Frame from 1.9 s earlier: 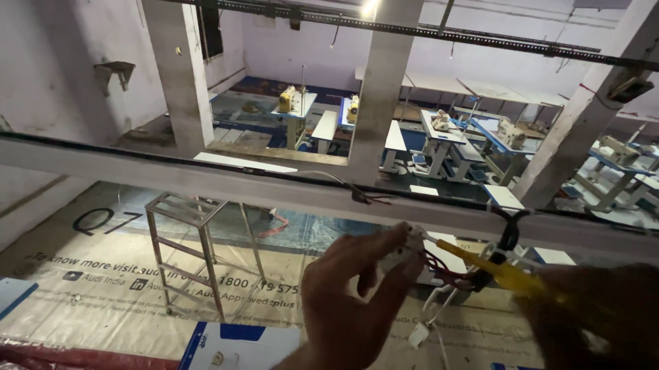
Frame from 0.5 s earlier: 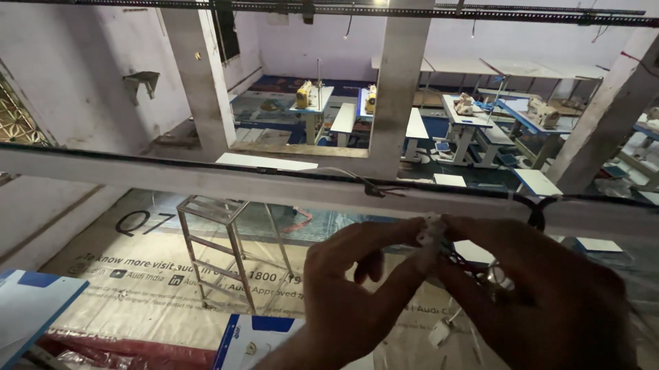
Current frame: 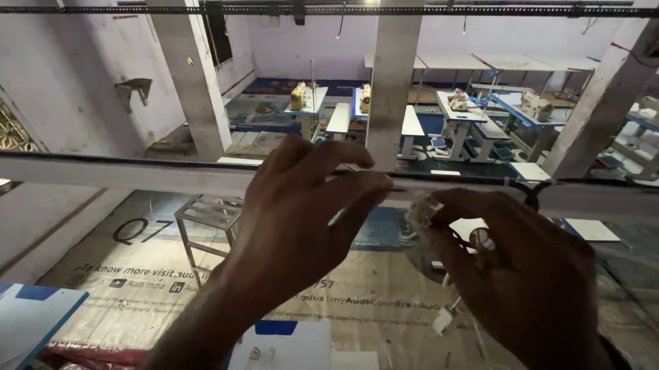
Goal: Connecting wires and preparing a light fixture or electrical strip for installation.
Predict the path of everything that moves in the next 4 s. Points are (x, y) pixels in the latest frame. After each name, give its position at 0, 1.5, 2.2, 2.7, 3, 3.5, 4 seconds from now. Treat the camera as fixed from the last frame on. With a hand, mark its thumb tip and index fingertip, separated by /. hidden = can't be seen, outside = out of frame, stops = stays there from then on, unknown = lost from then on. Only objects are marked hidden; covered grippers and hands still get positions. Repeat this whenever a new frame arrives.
white terminal block: (423, 212) (413, 217) (403, 222) (396, 224) (392, 225) stops
thin cable with black taped end: (389, 188) (395, 197) (381, 203) hidden hidden hidden hidden
left hand: (380, 200)/(378, 184) (376, 205)/(376, 192) (390, 252)/(401, 167) (396, 251)/(398, 200) (394, 251)/(399, 209) (397, 253)/(398, 208) (392, 250)/(394, 206)
right hand: (431, 234)/(442, 208) (421, 236)/(430, 211) (420, 235)/(428, 213) (471, 240)/(486, 206) unknown

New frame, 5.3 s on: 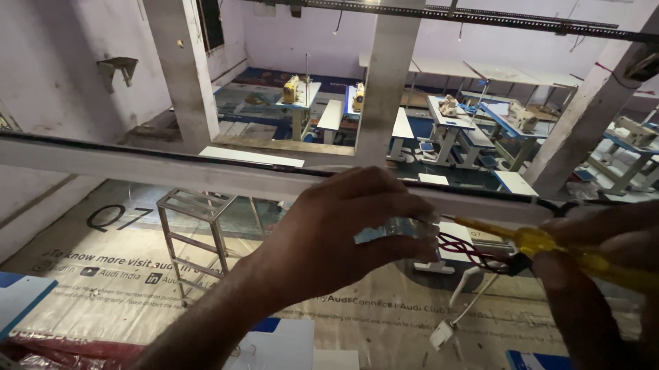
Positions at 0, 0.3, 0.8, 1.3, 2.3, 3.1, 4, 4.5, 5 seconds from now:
yellow screwdriver: (556, 250) (625, 316) hidden hidden hidden hidden hidden hidden (562, 246)
white terminal block: (427, 232) (429, 233) (428, 231) (430, 231) (455, 233) (441, 233) (425, 229) (431, 233) (430, 231)
left hand: (430, 261)/(428, 217) (430, 259)/(432, 218) (425, 255)/(427, 211) (418, 253)/(437, 181) (408, 226)/(403, 216) (406, 220)/(408, 211) (426, 254)/(430, 203) (434, 254)/(435, 209) (433, 255)/(435, 210)
right hand: (547, 257)/(592, 249) (514, 258)/(546, 226) (445, 274)/(444, 216) (440, 252)/(450, 215) (455, 249)/(463, 218) (446, 254)/(454, 224) (434, 259)/(443, 223) unknown

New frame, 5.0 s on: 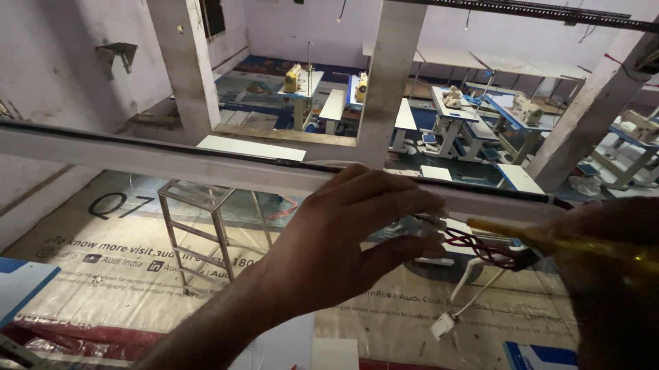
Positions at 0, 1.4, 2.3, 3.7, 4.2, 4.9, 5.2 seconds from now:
yellow screwdriver: (568, 246) (558, 239) (564, 234) (550, 255) (546, 242) (546, 243) (547, 250)
right hand: (580, 237)/(590, 220) (512, 221)/(512, 198) (499, 233)/(524, 183) (489, 254)/(505, 211) (484, 253)/(500, 203) (489, 262)/(527, 203) (498, 253)/(512, 205)

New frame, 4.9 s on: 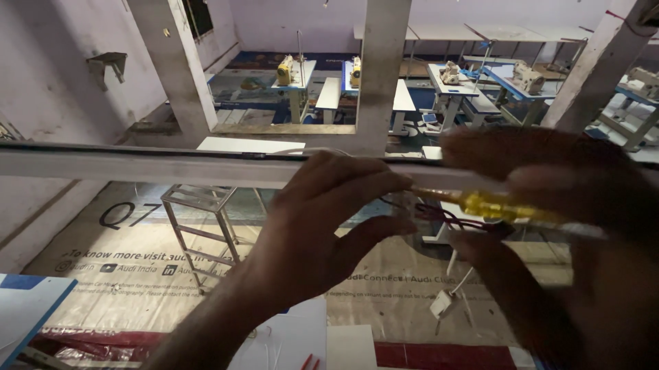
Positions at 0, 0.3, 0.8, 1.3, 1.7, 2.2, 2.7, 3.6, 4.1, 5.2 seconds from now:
yellow screwdriver: (510, 211) (514, 217) (525, 206) (536, 216) (544, 223) (513, 230) (499, 242) (497, 224) hidden hidden
white terminal block: (404, 208) (404, 208) (401, 203) (407, 212) (398, 210) (388, 205) (382, 205) (384, 200) (346, 218) (346, 218)
white cable with stripped ends: (452, 257) (452, 257) (452, 257) (452, 257) (452, 257) (452, 257) (452, 257) (452, 257) (452, 257) (401, 302)
left hand: (408, 229)/(402, 183) (403, 225)/(402, 179) (406, 225)/(402, 178) (414, 244)/(409, 180) (372, 225)/(372, 233) (383, 210)/(393, 200) (370, 216)/(383, 198) (376, 212)/(383, 199) (408, 286)/(410, 264) (371, 293)/(382, 301)
right hand: (458, 235)/(487, 172) (469, 225)/(477, 175) (480, 213)/(515, 165) unknown

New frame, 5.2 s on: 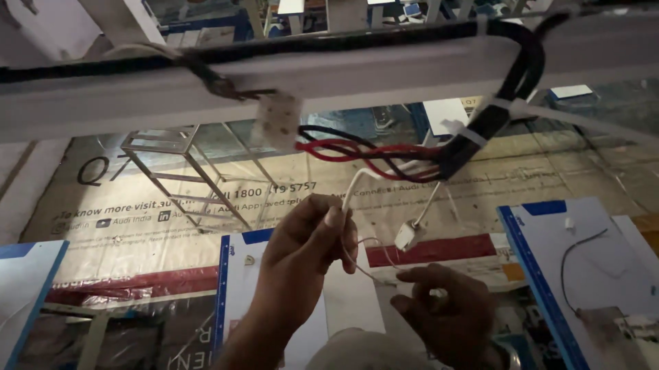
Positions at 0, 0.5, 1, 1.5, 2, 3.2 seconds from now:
white cable with stripped ends: (344, 221) (357, 218) (373, 216) (387, 216) (389, 210) (405, 205)
left hand: (331, 211)/(346, 217) (337, 215)/(350, 221) (400, 278)/(396, 258) (411, 264)/(407, 258) (414, 264)/(409, 255) (414, 257)/(417, 249)
right hand: (398, 298)/(408, 273) (416, 277)/(418, 262) (424, 268)/(421, 262) (430, 259)/(431, 244) (436, 260)/(440, 250) (437, 267)/(446, 245)

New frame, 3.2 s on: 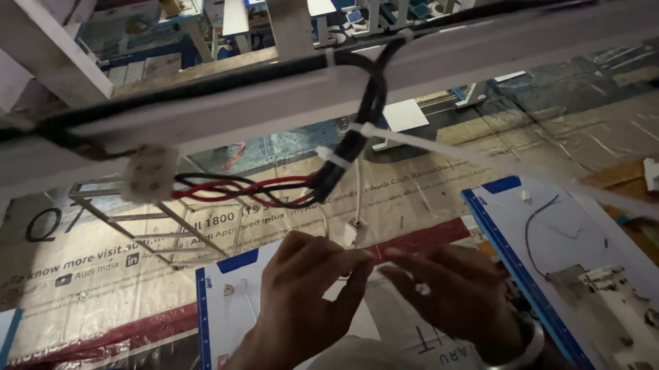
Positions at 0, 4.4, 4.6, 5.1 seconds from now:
yellow screwdriver: hidden hidden (511, 72) (481, 14)
white terminal block: (150, 175) (150, 175) (292, 83) (296, 82)
white cable with stripped ends: (326, 228) (313, 192) (311, 191) (309, 203)
left hand: (365, 268)/(365, 260) (246, 196)/(231, 180) (254, 113)/(255, 101) (227, 87)/(262, 96)

